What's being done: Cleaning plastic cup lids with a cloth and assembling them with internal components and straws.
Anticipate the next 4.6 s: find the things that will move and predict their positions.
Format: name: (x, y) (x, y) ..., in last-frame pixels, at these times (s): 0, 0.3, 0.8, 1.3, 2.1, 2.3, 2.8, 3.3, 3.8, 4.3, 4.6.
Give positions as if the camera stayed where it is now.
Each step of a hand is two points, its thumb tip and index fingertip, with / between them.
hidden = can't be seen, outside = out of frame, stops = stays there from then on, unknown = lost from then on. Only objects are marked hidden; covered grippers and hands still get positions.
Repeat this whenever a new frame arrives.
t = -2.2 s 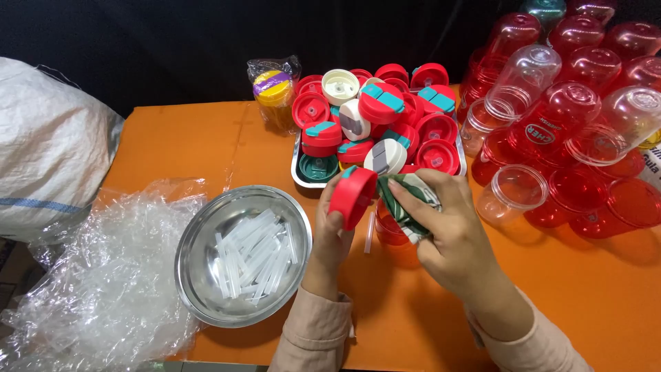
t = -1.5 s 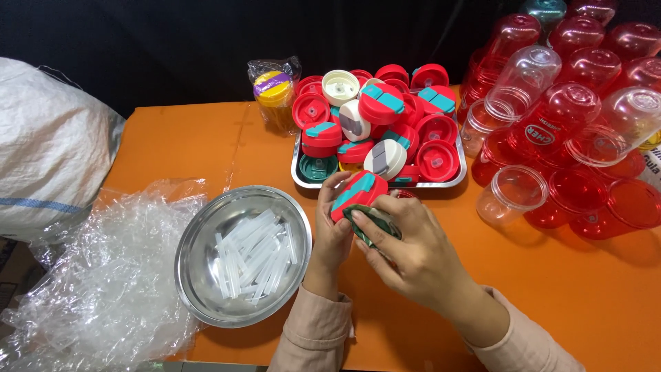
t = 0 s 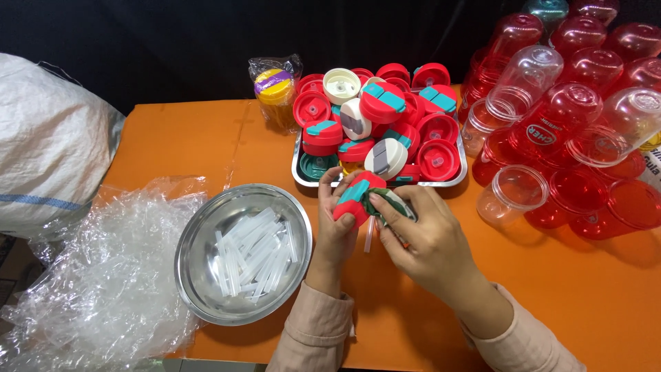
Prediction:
green and white patterned cloth: (393, 205) (388, 208) (395, 200) (400, 199) (407, 199) (388, 216) (395, 211) (392, 213) (397, 204) (398, 205) (392, 211)
left hand: (351, 218)/(339, 168) (356, 216)/(339, 168) (354, 209)/(341, 166) (356, 213)/(341, 167) (351, 220)/(340, 165) (347, 223)/(342, 165) (333, 218)/(340, 167) (343, 223)/(340, 167) (355, 229)/(340, 167) (364, 227)/(340, 167) (363, 226)/(342, 168)
right hand: (382, 221)/(371, 199) (383, 220)/(370, 207) (390, 213)/(377, 200) (394, 211)/(379, 198) (401, 210)/(385, 198) (383, 229)/(361, 217) (385, 221)/(371, 201) (381, 227)/(367, 206) (390, 213)/(372, 201) (389, 218)/(378, 199) (382, 221)/(369, 205)

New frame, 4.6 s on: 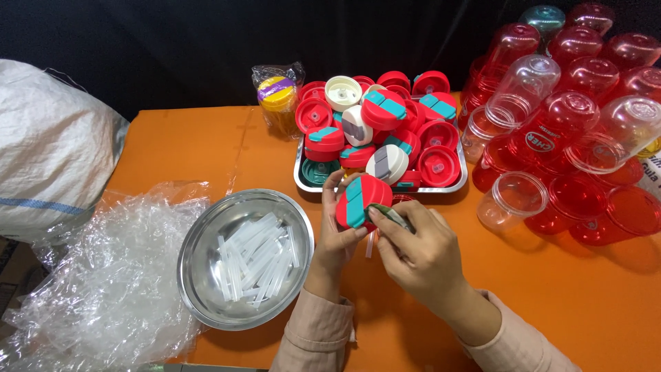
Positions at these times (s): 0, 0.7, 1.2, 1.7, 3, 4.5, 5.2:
red cup lid with teal flip tab: (364, 203) (365, 205) (358, 208) (361, 213) (355, 212) (349, 210) (347, 210)
left hand: (364, 231)/(344, 173) (361, 233)/(341, 170) (345, 232)/(342, 175) (346, 234)/(355, 188) (341, 230)/(347, 175) (323, 223)/(338, 171) (316, 217)/(346, 190)

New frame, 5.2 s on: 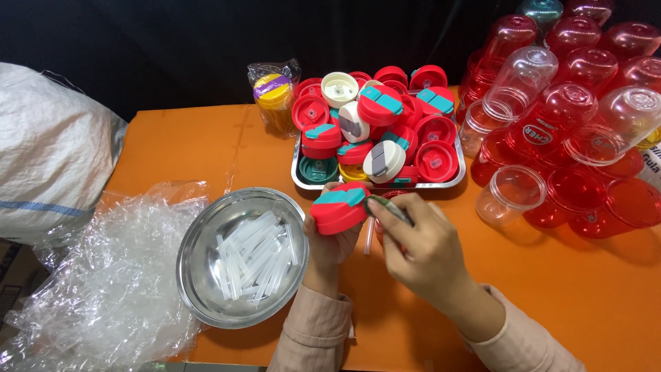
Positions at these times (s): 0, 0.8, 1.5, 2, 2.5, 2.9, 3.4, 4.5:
red cup lid with teal flip tab: (341, 208) (345, 204) (344, 203) (350, 207) (350, 206) (356, 215) (359, 224) (348, 213)
green and white patterned cloth: (393, 210) (391, 211) (379, 220) (380, 221) (380, 212) (375, 221) (389, 213) (364, 233)
left hand: (310, 216)/(339, 188) (323, 224)/(342, 173) (305, 206)/(347, 174) (314, 214)/(348, 178) (306, 222)/(341, 180) (308, 229)/(359, 195) (324, 232)/(360, 194) (313, 204)/(348, 190)
right hand: (389, 219)/(369, 200) (384, 222)/(375, 202) (381, 239)/(358, 214) (382, 236)/(359, 218) (382, 225)/(353, 207) (380, 234)/(348, 215) (388, 221)/(363, 207) (375, 246)/(338, 226)

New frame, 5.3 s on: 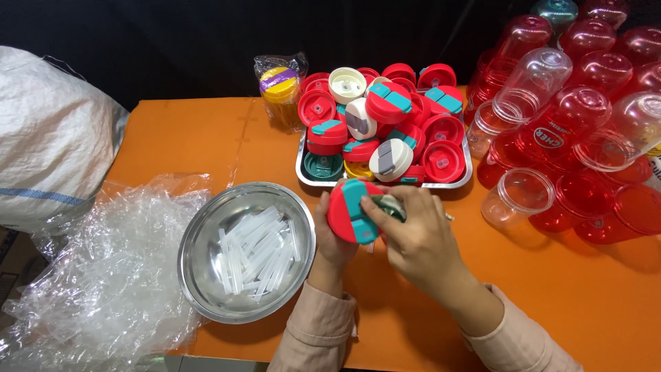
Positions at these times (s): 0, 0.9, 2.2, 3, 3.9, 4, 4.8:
green and white patterned cloth: (390, 208) (391, 220) (384, 217) hidden (397, 232) (393, 241) (384, 221)
left hand: (321, 193)/(349, 180) (327, 195)/(372, 193) (313, 190)/(366, 171) (366, 218)/(362, 228) (333, 222)/(379, 195) (330, 220)/(377, 195) (337, 220)/(369, 187)
right hand: (389, 219)/(360, 200) (394, 233)/(363, 213) (364, 233)/(359, 207) (368, 224)/(363, 219) (406, 202)/(396, 173) (397, 215)/(380, 197) (378, 231)/(366, 226)

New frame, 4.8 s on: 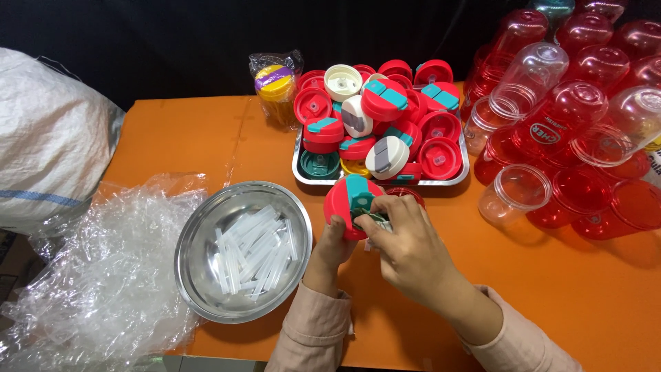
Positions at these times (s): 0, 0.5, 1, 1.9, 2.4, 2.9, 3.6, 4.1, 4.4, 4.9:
green and white patterned cloth: (379, 221) (386, 218) (378, 220) (372, 226) (379, 216) (381, 219) (389, 216) (385, 204) stops
left hand: (332, 220)/(365, 187) (340, 222)/(352, 176) (331, 215)/(354, 182) (347, 218)/(350, 174) (335, 212)/(366, 179) (314, 211)/(362, 184) (319, 206)/(364, 179) (327, 221)/(358, 179) (324, 223)/(358, 180) (321, 217)/(356, 180)
right hand: (373, 231)/(361, 226) (383, 226)/(373, 218) (368, 225)/(374, 219) (359, 223)/(362, 222) (382, 218)/(364, 216) (383, 216)/(368, 212) (393, 215)/(374, 202) (384, 214)/(365, 201) stops

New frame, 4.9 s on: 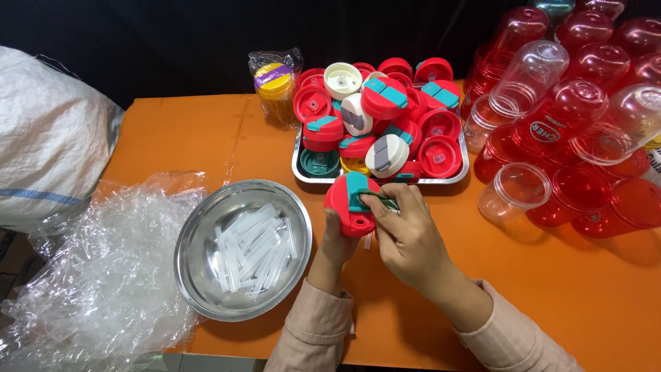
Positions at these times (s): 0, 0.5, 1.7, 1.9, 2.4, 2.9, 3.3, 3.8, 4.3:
red cup lid with teal flip tab: (353, 205) (350, 203) (352, 202) (350, 201) (351, 203) (350, 198) (350, 198) (367, 207) (365, 203)
green and white patterned cloth: (386, 204) (379, 199) (376, 208) (380, 208) (388, 199) (396, 211) (387, 210) (384, 242) (417, 239)
left hand: (321, 216)/(356, 179) (325, 216)/(354, 180) (348, 222)/(342, 171) (331, 216)/(345, 169) (321, 207)/(362, 180) (332, 196)/(363, 177) (343, 215)/(359, 181) (378, 232)/(381, 193) (347, 227)/(369, 172)
right hand: (380, 213)/(364, 198) (374, 204)/(367, 197) (370, 219)/(358, 202) (376, 221)/(365, 206) (375, 214)/(369, 190) (402, 211)/(370, 202) (367, 234)/(361, 199) (385, 232)/(386, 228) (403, 220)/(386, 202)

